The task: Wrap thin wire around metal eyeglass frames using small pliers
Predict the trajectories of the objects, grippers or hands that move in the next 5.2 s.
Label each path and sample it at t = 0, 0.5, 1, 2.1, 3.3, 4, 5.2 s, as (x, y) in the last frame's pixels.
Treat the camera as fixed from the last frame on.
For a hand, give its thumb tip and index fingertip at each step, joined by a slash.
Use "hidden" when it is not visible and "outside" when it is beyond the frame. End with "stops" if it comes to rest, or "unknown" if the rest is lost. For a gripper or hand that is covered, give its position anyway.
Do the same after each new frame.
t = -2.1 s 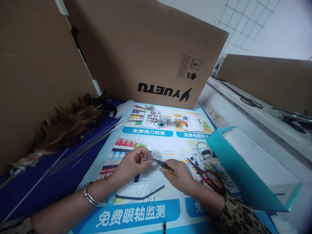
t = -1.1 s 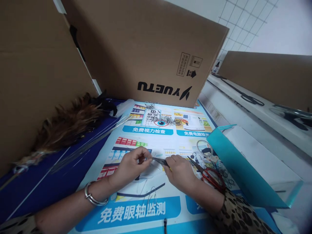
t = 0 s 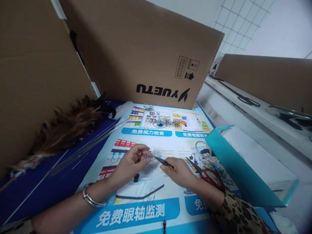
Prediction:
left hand: (151, 158)/(149, 150) (150, 157)/(150, 152) (151, 159)/(150, 156) stops

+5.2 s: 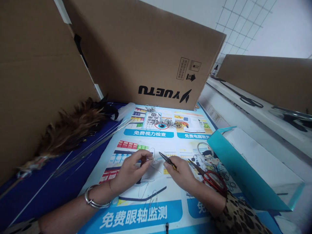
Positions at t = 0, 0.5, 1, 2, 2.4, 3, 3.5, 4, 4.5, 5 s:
small yellow-and-black pliers: (168, 161) (165, 164) (165, 162) (168, 156) (169, 155) (167, 156) (165, 158) (167, 158) (164, 161) (162, 164)
thin metal eyeglass frame with wire: (152, 160) (145, 149) (143, 147) (147, 149) (148, 149) (149, 152) (153, 156) (157, 159) (155, 164) (155, 168)
left hand: (150, 161)/(152, 157) (144, 147)/(145, 143) (142, 146)/(143, 142) (145, 148)/(146, 144) (147, 149)/(149, 144) (148, 151)/(150, 145) (152, 156)/(154, 150) (155, 162)/(156, 153) (156, 164)/(159, 157) (157, 166)/(157, 168)
right hand: (166, 163)/(169, 167) (164, 169)/(166, 163) (168, 163)/(168, 161) (169, 159)/(169, 156) (169, 158)/(168, 154) (166, 160)/(164, 161) (164, 163)/(161, 166) (164, 163)/(165, 167) (161, 167)/(166, 172) (159, 170)/(164, 174)

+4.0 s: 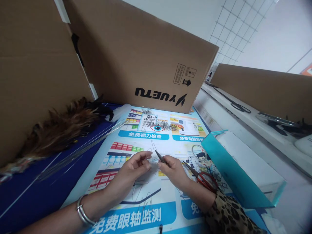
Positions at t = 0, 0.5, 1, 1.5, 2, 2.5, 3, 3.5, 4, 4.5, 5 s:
small yellow-and-black pliers: (162, 159) (159, 162) (157, 166) (159, 164) (161, 162) (163, 160) (162, 150) (159, 148) (165, 160) (163, 165) (163, 162)
thin metal eyeglass frame with wire: (152, 161) (151, 165) (150, 170) (151, 169) (151, 168) (152, 167) (150, 164) (150, 164) (153, 166) stops
left hand: (150, 163)/(152, 154) (152, 166)/(154, 158) (152, 167)/(153, 169) (150, 166)/(150, 168) (150, 165)/(149, 167) (149, 164)/(149, 167) (148, 162)/(148, 164) (148, 163)/(148, 165) (148, 164)/(148, 167) (149, 167)/(148, 169) (148, 169)/(149, 172)
right hand: (160, 164)/(160, 168) (156, 168)/(161, 173) (154, 172)/(159, 175) (156, 170)/(160, 173) (158, 167)/(160, 171) (160, 163)/(162, 168) (169, 149)/(168, 150) (166, 147)/(165, 148) (162, 165)/(161, 165) (161, 171)/(160, 171) (162, 167)/(163, 167)

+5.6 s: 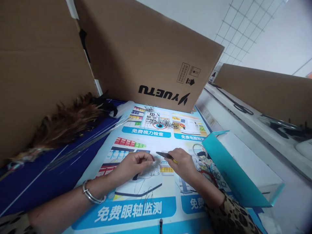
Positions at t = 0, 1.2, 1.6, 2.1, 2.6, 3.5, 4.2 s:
small yellow-and-black pliers: (167, 156) (165, 158) (165, 158) (165, 158) (166, 157) (163, 161) (163, 162)
right hand: (167, 159)/(168, 156) (166, 161)/(167, 158) (167, 161)/(167, 159) (165, 161)/(166, 158) (166, 160)/(166, 156) (164, 165)/(163, 161) (163, 166)/(163, 163)

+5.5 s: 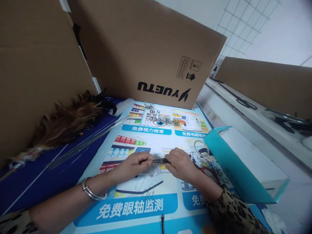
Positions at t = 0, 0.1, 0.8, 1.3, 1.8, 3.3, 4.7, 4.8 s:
thin metal eyeglass frame with wire: (154, 166) (153, 166) (151, 171) (151, 172) (151, 170) (153, 164) stops
left hand: (152, 162)/(152, 167) (153, 162)/(152, 167) (153, 164)/(148, 171) (154, 167)/(148, 172) (152, 164)/(149, 168) (151, 161)/(149, 165) (151, 159)/(153, 163) (151, 159)/(151, 164)

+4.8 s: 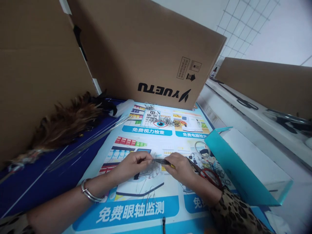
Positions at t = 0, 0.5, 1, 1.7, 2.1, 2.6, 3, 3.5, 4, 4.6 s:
small yellow-and-black pliers: (165, 162) (165, 162) (164, 162) (164, 162) (163, 163) (163, 164) (163, 166) (161, 169) (160, 172) (162, 167)
thin metal eyeglass frame with wire: (153, 166) (154, 165) (153, 166) (153, 165) (152, 165) (151, 167) (151, 171) (147, 177) (146, 179) (149, 174)
left hand: (152, 161)/(152, 165) (152, 161)/(152, 165) (151, 161)/(150, 166) (150, 162)/(149, 167) (149, 163)/(148, 167) (149, 164)/(148, 168) (151, 165)/(147, 170) (149, 172)/(146, 175) (147, 174)/(145, 177) (150, 168)/(146, 171)
right hand: (164, 165)/(165, 165) (164, 165)/(165, 166) (164, 166)/(164, 163) (165, 165)/(166, 164) (165, 166)/(167, 165) (165, 167)/(166, 166) (164, 169)/(163, 166) (162, 173)/(161, 169) (161, 175)/(162, 173) (161, 172)/(162, 169)

